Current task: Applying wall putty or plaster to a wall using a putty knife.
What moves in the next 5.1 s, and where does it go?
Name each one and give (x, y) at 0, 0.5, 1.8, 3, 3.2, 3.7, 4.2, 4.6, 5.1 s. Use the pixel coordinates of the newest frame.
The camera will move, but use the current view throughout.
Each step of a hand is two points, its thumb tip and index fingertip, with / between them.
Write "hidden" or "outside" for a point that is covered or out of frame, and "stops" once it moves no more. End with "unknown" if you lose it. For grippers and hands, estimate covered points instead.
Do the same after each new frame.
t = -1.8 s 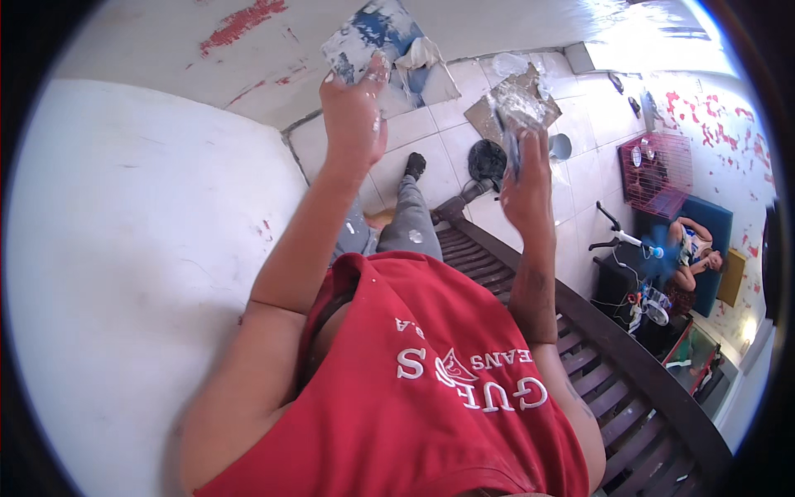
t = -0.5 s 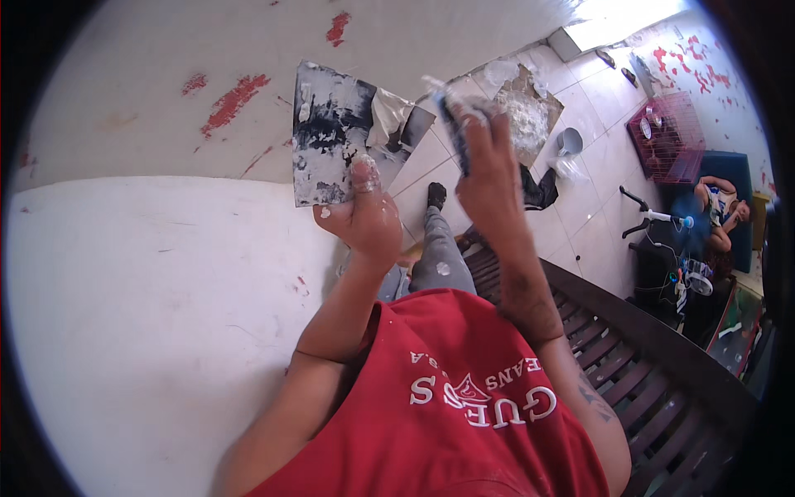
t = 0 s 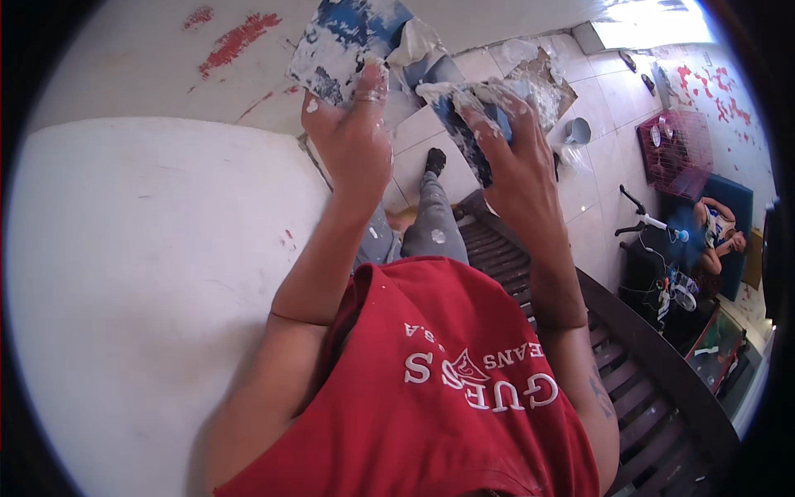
left hand: (372, 70)/(360, 60) (413, 88)/(411, 72) (439, 127)/(444, 109) (435, 103)/(437, 100) (417, 95)/(419, 100) (381, 182)/(371, 170) stops
right hand: (494, 155)/(470, 116) (511, 143)/(496, 123) (521, 144)/(503, 118) (504, 157)/(479, 135) (501, 170)/(472, 147) (374, 134)/(377, 119) (305, 129)/(312, 121) (297, 121)/(308, 115) (284, 122)/(297, 119)

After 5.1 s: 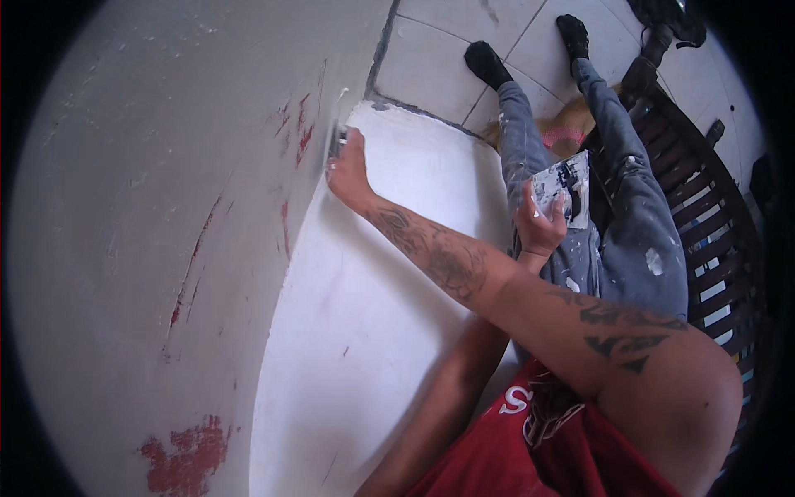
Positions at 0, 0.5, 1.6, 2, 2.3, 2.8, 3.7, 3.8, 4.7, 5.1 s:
left hand: (561, 198)/(535, 176) (560, 198)/(532, 179) (561, 197)/(529, 180) (563, 196)/(537, 177) (562, 195)/(536, 176) (559, 196)/(526, 180) (544, 179)/(507, 165) (543, 178)/(501, 161) unknown
right hand: (334, 156)/(347, 129) (350, 117)/(353, 96) (360, 105)/(369, 85) (341, 126)/(350, 95) (328, 163)/(336, 127) (363, 92)/(370, 74) (451, 226)/(438, 151) (689, 145)/(665, 83) unknown

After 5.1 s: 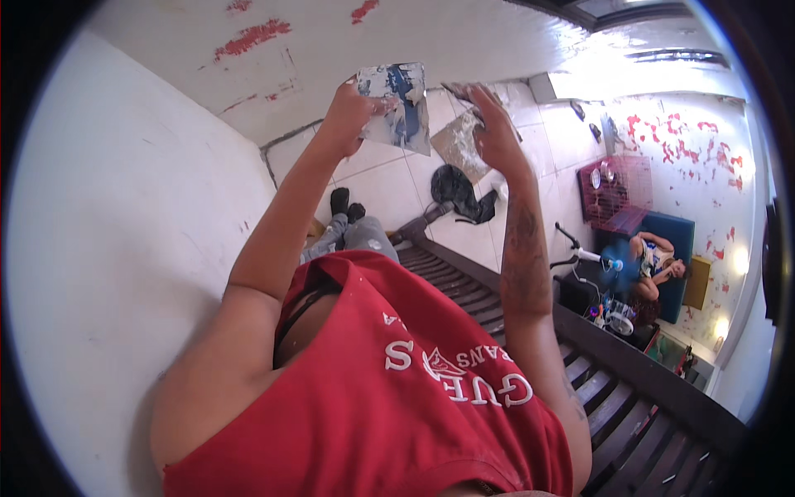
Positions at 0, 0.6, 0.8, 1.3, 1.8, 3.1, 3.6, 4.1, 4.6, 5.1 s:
left hand: (396, 105)/(391, 85) (373, 130)/(375, 112) (369, 132)/(370, 119) (351, 143)/(353, 143) (336, 152)/(334, 152) unknown
right hand: (483, 132)/(470, 93) (432, 161)/(410, 137) (423, 172)/(401, 151) (402, 189)/(380, 169) (410, 198)/(394, 173) (264, 147)/(268, 142) (266, 130)/(266, 134) (278, 145)/(274, 146) (278, 141)/(277, 141) (269, 133)/(277, 133)

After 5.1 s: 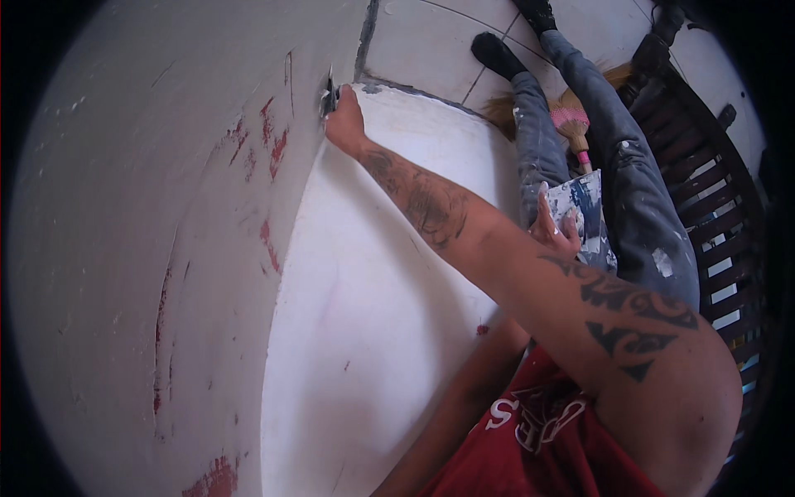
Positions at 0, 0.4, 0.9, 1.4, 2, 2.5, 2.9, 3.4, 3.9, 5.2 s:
left hand: (568, 213)/(539, 189) (571, 214)/(540, 187) (575, 211)/(544, 185) (551, 190)/(513, 170) unknown
right hand: (331, 112)/(339, 92) (322, 151)/(329, 124) (367, 111)/(373, 94) (560, 91)/(538, 62) unknown

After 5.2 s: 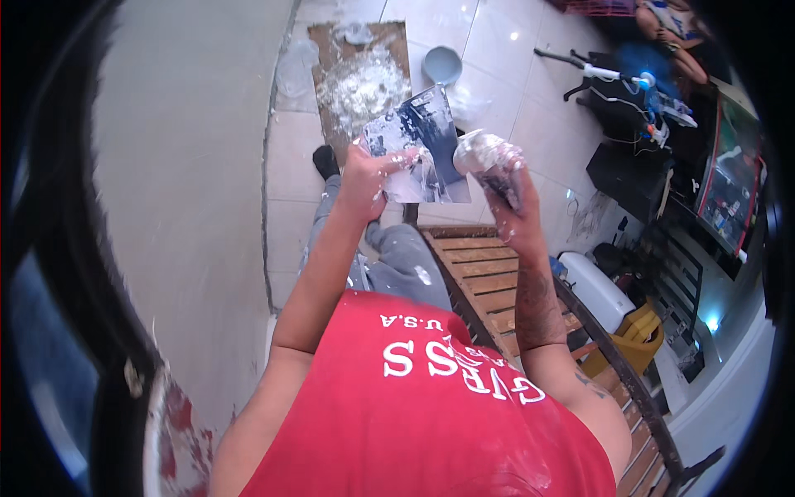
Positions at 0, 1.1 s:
left hand: (407, 157)/(410, 142) (301, 471)/(299, 466)
right hand: (491, 192)/(496, 152) (367, 489)/(345, 496)

